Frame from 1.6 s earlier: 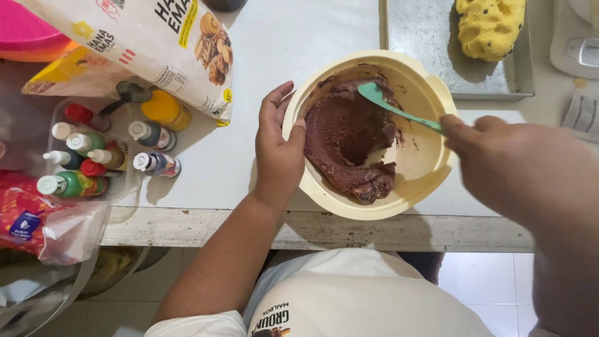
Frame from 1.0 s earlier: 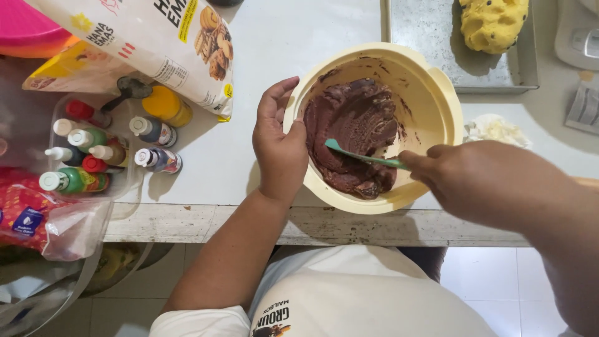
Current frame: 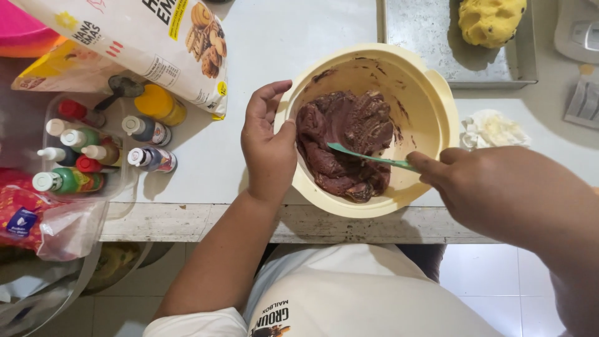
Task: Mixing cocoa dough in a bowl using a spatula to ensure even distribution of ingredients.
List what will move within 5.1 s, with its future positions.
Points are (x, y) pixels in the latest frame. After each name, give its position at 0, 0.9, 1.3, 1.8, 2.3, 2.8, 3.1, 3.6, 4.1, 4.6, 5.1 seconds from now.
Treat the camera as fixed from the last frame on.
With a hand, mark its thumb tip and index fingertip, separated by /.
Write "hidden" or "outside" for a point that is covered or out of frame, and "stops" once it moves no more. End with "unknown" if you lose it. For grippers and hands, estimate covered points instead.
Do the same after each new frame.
cream plastic mixing bowl: (368, 130) (348, 112) (347, 112) (349, 113) (350, 116) (351, 118) (353, 121) (355, 113) (356, 110) (359, 107) (358, 104)
green spatula with wooden handle: (419, 168) (354, 134) (455, 118) (364, 139) (438, 108) (377, 157) (443, 127) (450, 79) (424, 146) (406, 167) (387, 182)
brown cocoa dough: (344, 143) (326, 133) (337, 134) (332, 140) (340, 141) (336, 146) (337, 147) (331, 138) (323, 133) (324, 135) (325, 140)
left hand: (292, 113)/(288, 87) (274, 84)/(266, 53) (275, 84)/(267, 56) (273, 92)/(267, 63) (279, 91)/(272, 65) (279, 91)/(270, 66) (285, 89)/(277, 63) (300, 82)/(300, 42) (304, 78)/(307, 38) (308, 77)/(306, 36) (308, 76)/(304, 34)
right hand: (456, 187)/(417, 159) (388, 148)/(355, 126) (460, 121)/(442, 114) (398, 157)/(364, 129) (451, 96)/(467, 122) (423, 174)/(376, 143) (466, 135)/(437, 113) (494, 83)/(456, 60) (457, 155)/(419, 142) (415, 186)/(398, 163) (391, 196)/(377, 192)

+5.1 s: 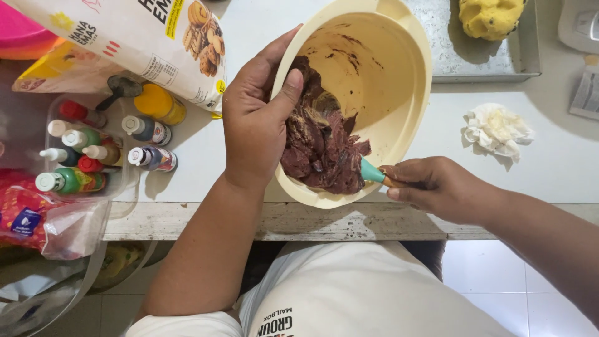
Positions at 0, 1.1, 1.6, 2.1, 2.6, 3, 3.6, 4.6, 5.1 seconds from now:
cream plastic mixing bowl: (351, 101) (333, 115) (339, 131) (337, 133) (337, 132) (339, 131) (337, 128) (342, 125) (342, 126)
green spatula with wooden handle: (386, 180) (372, 184) (397, 160) (394, 152) (391, 88) (400, 127) (375, 144) (390, 153) (352, 127)
brown cocoa dough: (323, 138) (308, 138) (327, 137) (323, 140) (327, 128) (332, 134) (323, 134) (332, 131) (326, 131)
left hand: (300, 74)/(295, 32) (262, 85)/(254, 60) (265, 104)/(260, 81) (269, 108)/(260, 82) (274, 112)/(263, 81) (272, 112)/(260, 86) (273, 110)/(259, 82) (282, 102)/(267, 80) (281, 105)/(267, 80)
right hand: (389, 194)/(376, 189) (390, 193)/(368, 191) (429, 158)/(384, 172) (476, 168)/(483, 138) (560, 11)/(521, 65) (531, 36)/(496, 103) (463, 146)/(451, 169) (446, 161)/(494, 152) (440, 115)/(412, 148)

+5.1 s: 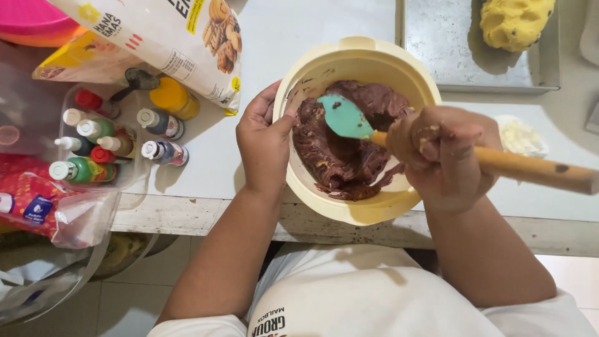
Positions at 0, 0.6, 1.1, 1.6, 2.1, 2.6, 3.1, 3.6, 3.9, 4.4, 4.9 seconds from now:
cream plastic mixing bowl: (358, 131) (363, 134) (364, 134) (366, 135) (363, 121) (366, 120) (369, 116) (378, 126) (376, 124) (382, 125) (385, 127)
green spatula with wooden handle: (374, 137) (396, 112) (405, 167) (365, 119) (429, 156) (409, 87) (384, 158) (485, 114) (403, 99) (418, 166) (446, 130)
brown cocoa dough: (348, 139) (356, 142) (358, 141) (356, 146) (356, 130) (358, 133) (353, 127) (368, 133) stops
left hand: (297, 107)/(284, 81) (301, 112)/(291, 82) (307, 102)/(294, 81) (304, 111)/(297, 82) (292, 123)/(276, 104) (300, 59)/(294, 28) (312, 59)/(311, 52) (305, 101)/(294, 97) (308, 84)/(310, 59) (310, 85)/(310, 55) (312, 89)/(312, 59)
right hand: (471, 131)/(433, 160) (529, 78)/(524, 112) (471, 156)/(510, 174) (478, 40)/(433, 108) (580, 151)/(558, 179) outside/(517, 119) (497, 123)/(465, 169) outside (562, 52)/(492, 109) (588, 155)/(520, 189) (597, 75)/(595, 121)

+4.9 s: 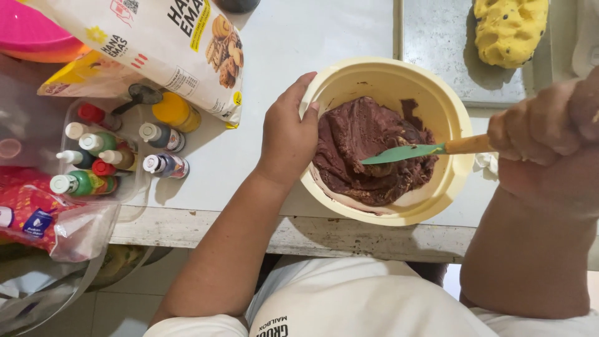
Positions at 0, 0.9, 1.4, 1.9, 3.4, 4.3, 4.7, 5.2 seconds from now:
cream plastic mixing bowl: (386, 141) (385, 143) (369, 130) (385, 139) (385, 140) (381, 145) stops
green spatula with wooden handle: (446, 148) (414, 177) (497, 133) (494, 98) (399, 156) (456, 67) (398, 96) (422, 189)
brown cocoa dough: (371, 150) (377, 156) (368, 139) (377, 144) (384, 156) (372, 147) (376, 156) (383, 161)
left hand: (313, 104)/(313, 74) (315, 104)/(315, 74) (303, 151)/(268, 117) (323, 102)/(304, 64) (317, 105)/(323, 85) (318, 103)/(310, 77) (314, 98)/(320, 82) (314, 97)/(320, 83)
right hand: (591, 100)/(591, 144) (533, 156)/(504, 200) (578, 191)/outside outside (577, 185)/(481, 190) (532, 75)/(572, 82) outside/(476, 49) outside/(534, 250)

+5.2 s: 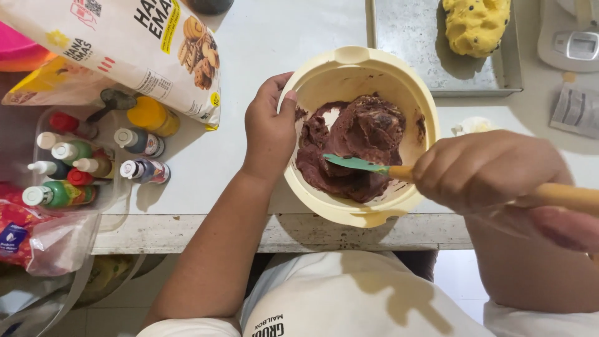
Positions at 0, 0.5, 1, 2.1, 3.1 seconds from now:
green spatula with wooden handle: (390, 171) (381, 70) (329, 120) (341, 127) (411, 64)
brown cocoa dough: (352, 147) (347, 146) (339, 156) (340, 155) (362, 148)
left hand: (290, 93)/(295, 78) (289, 93)/(295, 78) (290, 91)/(296, 76) (289, 93)/(295, 77) (308, 87)/(310, 82)
right hand: (586, 234)/(499, 223) outside/(459, 39) (383, 74)/(397, 99) (371, 87)/(399, 119) outside/(499, 8)

